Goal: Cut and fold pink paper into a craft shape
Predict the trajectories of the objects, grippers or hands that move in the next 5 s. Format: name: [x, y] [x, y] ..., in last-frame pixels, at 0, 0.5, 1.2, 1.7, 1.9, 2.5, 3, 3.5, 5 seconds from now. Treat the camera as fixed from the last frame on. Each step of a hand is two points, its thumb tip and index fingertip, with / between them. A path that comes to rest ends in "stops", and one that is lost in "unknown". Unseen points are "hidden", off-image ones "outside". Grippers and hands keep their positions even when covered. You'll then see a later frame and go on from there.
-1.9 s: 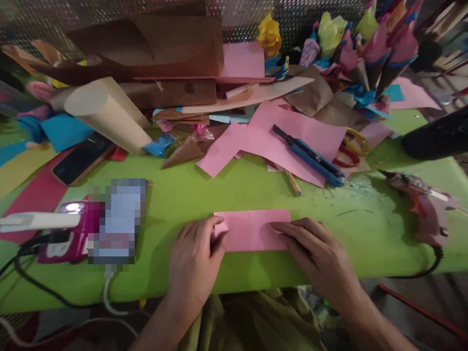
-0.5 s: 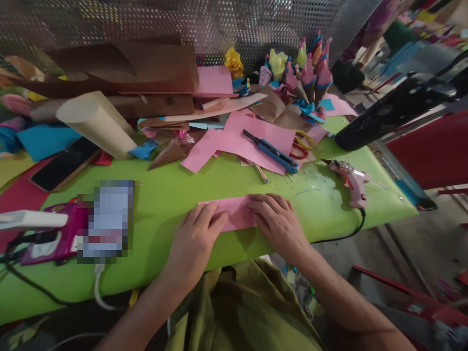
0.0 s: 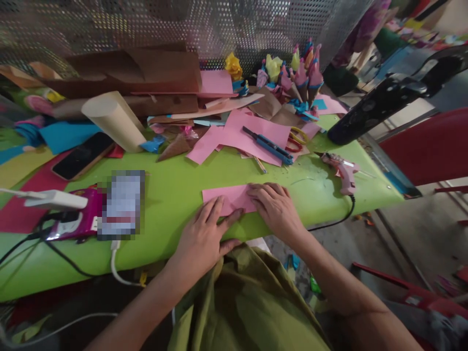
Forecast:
creased pink paper square: [231, 200] [233, 198] [235, 200] [242, 195] [242, 201] [242, 200] [239, 191] [233, 144] [225, 151]
left hand: [236, 239]/[241, 210] [234, 239]/[234, 211] [202, 246]/[209, 219] [224, 217]/[234, 201] [222, 214]/[232, 202] [229, 208]/[231, 201] [226, 199]/[221, 187] [220, 164]/[219, 163] [198, 156]/[200, 154]
right hand: [253, 200]/[245, 195] [247, 235]/[237, 214] [254, 233]/[245, 213] [246, 229]/[243, 202] [229, 272]/[216, 245] [222, 283]/[205, 279] [252, 225]/[239, 216] [236, 157]/[235, 157] [246, 156]/[251, 158]

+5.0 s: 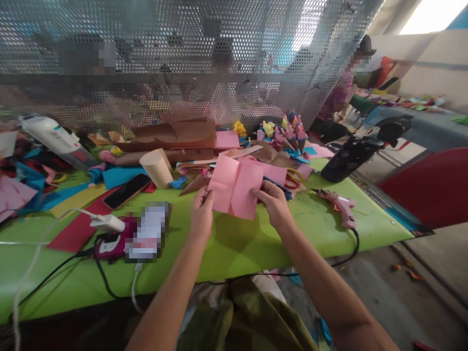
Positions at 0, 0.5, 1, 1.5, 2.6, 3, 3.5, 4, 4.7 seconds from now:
creased pink paper square: [235, 187] [234, 186] [234, 194] [233, 189] [225, 184] [235, 190] [231, 196] [242, 208] [247, 215]
left hand: [216, 191]/[217, 189] [212, 190]/[213, 186] [215, 192]/[215, 190] [218, 192]/[216, 191] [222, 190]/[223, 192] [235, 198]/[231, 200] [228, 196]/[227, 198] [235, 202]/[235, 204] [242, 206]/[239, 210]
right hand: [251, 190]/[256, 193] [254, 188]/[255, 170] [260, 195]/[250, 185] [254, 193]/[254, 191] [241, 198]/[248, 187] [245, 194]/[247, 191] [238, 204]/[242, 195] [239, 203]/[240, 195] [258, 181]/[258, 190]

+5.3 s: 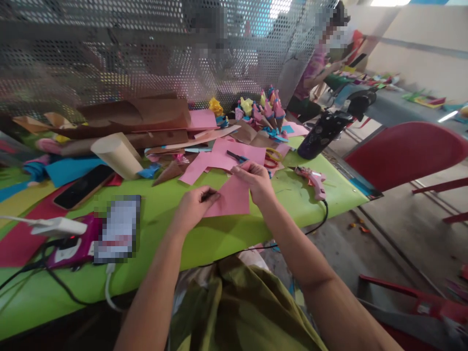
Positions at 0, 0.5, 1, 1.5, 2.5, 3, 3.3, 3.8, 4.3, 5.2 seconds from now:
creased pink paper square: [231, 198] [236, 187] [225, 197] [221, 192] [214, 193] [211, 196] [218, 197] [208, 180] [207, 169] [212, 168]
left hand: [221, 195]/[221, 198] [210, 192]/[211, 196] [218, 190]/[219, 195] [213, 185]/[213, 191] [219, 188]/[221, 190] [202, 182]/[202, 186] [211, 201]/[204, 195] [204, 184]/[199, 188] [202, 187]/[201, 191] [201, 182]/[203, 179]
right hand: [232, 168]/[242, 176] [247, 157]/[254, 167] [225, 173]/[231, 178] [232, 166]/[235, 178] [213, 191]/[227, 190] [228, 169]/[228, 181] [230, 169]/[227, 175] [217, 187]/[225, 185] [227, 174]/[227, 171] [229, 173]/[232, 168]

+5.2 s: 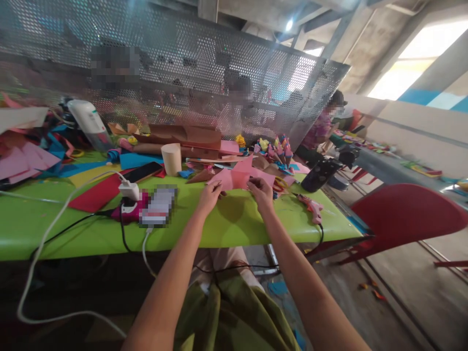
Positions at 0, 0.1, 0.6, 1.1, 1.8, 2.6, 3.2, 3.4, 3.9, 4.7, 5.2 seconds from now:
creased pink paper square: [235, 176] [235, 177] [234, 178] [233, 182] [231, 184] [232, 185] [231, 183] [228, 182] [228, 182] [232, 179] [233, 179]
right hand: [248, 182]/[249, 181] [247, 182]/[249, 181] [238, 184]/[238, 186] [231, 183]/[231, 185] [231, 185]/[232, 188] [230, 184]/[233, 191] [225, 188]/[228, 193] [224, 189]/[226, 193] [223, 190]/[225, 192] [230, 184]/[231, 187] [230, 184]/[230, 187]

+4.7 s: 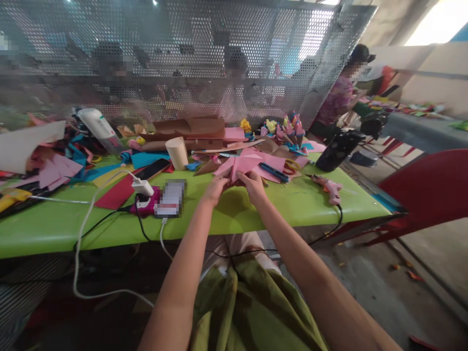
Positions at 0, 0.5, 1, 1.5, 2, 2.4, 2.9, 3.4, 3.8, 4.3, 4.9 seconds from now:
right hand: [234, 172]/[237, 175] [234, 172]/[236, 175] [233, 173]/[234, 177] [232, 173]/[234, 177] [232, 173]/[236, 177] [237, 171]/[239, 176] [235, 172]/[237, 178] [234, 172]/[239, 178] [245, 166]/[246, 166] [249, 164]/[250, 165] [258, 159]/[251, 162]

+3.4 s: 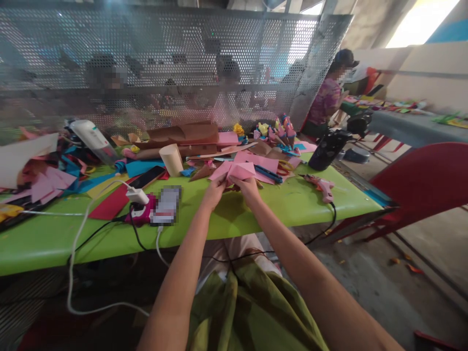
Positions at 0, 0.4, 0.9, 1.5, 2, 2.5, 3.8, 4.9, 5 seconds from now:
left hand: [231, 182]/[232, 172] [230, 183]/[232, 173] [227, 181]/[230, 173] [224, 179]/[224, 170] [226, 181]/[225, 170] [234, 179]/[235, 172] [225, 182]/[228, 174] [222, 180]/[226, 174] [222, 180]/[227, 174]
right hand: [229, 176]/[234, 182] [239, 170]/[241, 170] [243, 168]/[244, 169] [251, 163]/[245, 166] [233, 178]/[236, 176] unknown

